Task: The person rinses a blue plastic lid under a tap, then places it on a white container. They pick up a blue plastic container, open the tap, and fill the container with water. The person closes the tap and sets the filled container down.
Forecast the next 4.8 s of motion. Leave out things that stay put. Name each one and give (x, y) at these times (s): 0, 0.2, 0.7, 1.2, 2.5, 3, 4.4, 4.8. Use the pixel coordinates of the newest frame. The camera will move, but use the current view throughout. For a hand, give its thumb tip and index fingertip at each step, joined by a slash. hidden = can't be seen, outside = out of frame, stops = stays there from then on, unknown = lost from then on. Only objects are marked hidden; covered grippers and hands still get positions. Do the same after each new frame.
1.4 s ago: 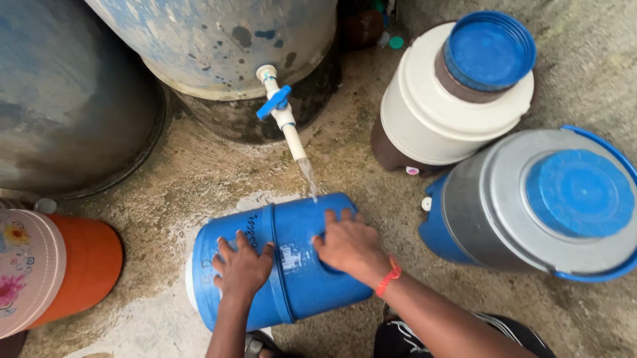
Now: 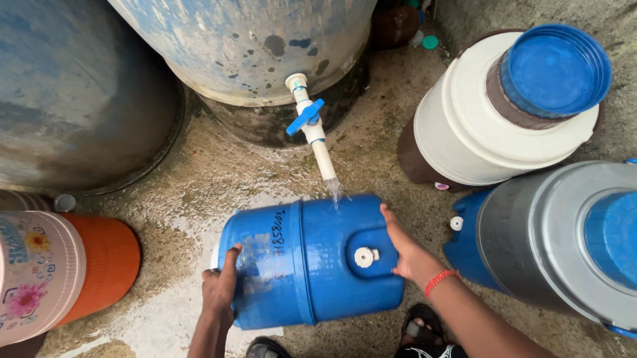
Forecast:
blue plastic water jug with white cap: (311, 262) (312, 241) (314, 234) (311, 251) (312, 265) (302, 242) (315, 224) (314, 221)
left hand: (237, 248)/(218, 275) (228, 240)/(219, 265) (247, 245)/(220, 253) (321, 275)/(309, 221) (248, 239)/(225, 252) (225, 229)/(214, 251) (353, 220)/(337, 198) (307, 212)/(280, 193)
right hand: (384, 205)/(380, 223) (402, 190)/(377, 206) (399, 207)/(405, 210) (349, 250)/(369, 215) (374, 228)/(401, 223) (365, 215)/(388, 197) (294, 240)/(290, 203) (294, 236)/(287, 200)

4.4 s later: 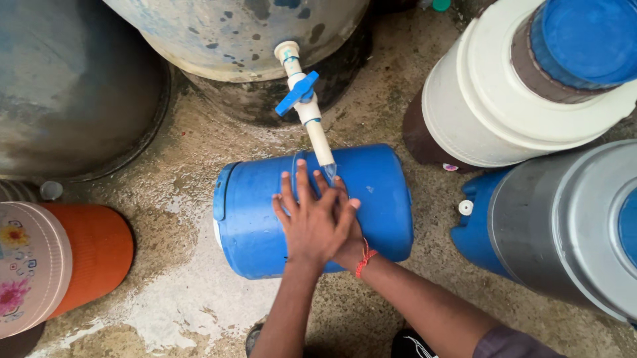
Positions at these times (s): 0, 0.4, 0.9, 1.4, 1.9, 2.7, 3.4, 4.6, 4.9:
left hand: (353, 206)/(336, 182) (304, 197)/(275, 177) (288, 186)/(270, 169) (287, 180)/(269, 164) (285, 189)/(270, 171) (281, 189)/(267, 172) (279, 187)/(264, 171) (278, 193)/(263, 174) (283, 210)/(266, 188)
right hand: (290, 227)/(285, 189) (290, 224)/(282, 185) (333, 198)/(326, 168) (329, 190)/(338, 154) (359, 171)/(372, 143) (305, 217)/(312, 182) (296, 226)/(303, 187) (332, 179)/(346, 151) (336, 197)/(350, 166)

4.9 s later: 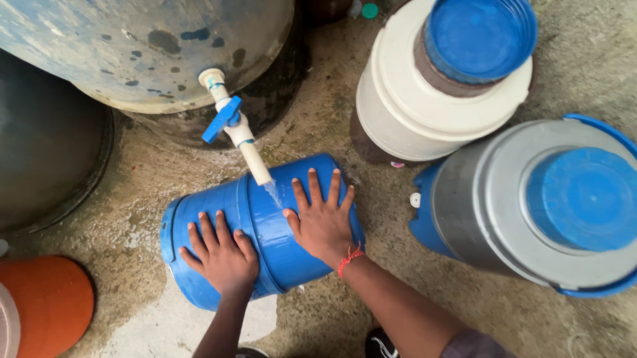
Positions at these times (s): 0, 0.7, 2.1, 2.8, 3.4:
blue plastic water jug with white cap: (264, 231) (276, 238) (274, 248) (274, 243) (279, 239)
left hand: (239, 232)/(219, 213) (327, 220)/(314, 188) (299, 276)/(282, 249) (328, 288)/(301, 252) (336, 310)/(305, 277)
right hand: (289, 212)/(299, 179) (350, 233)/(325, 203) (311, 247)/(306, 219) (315, 252)/(279, 222) (309, 222)/(278, 205)

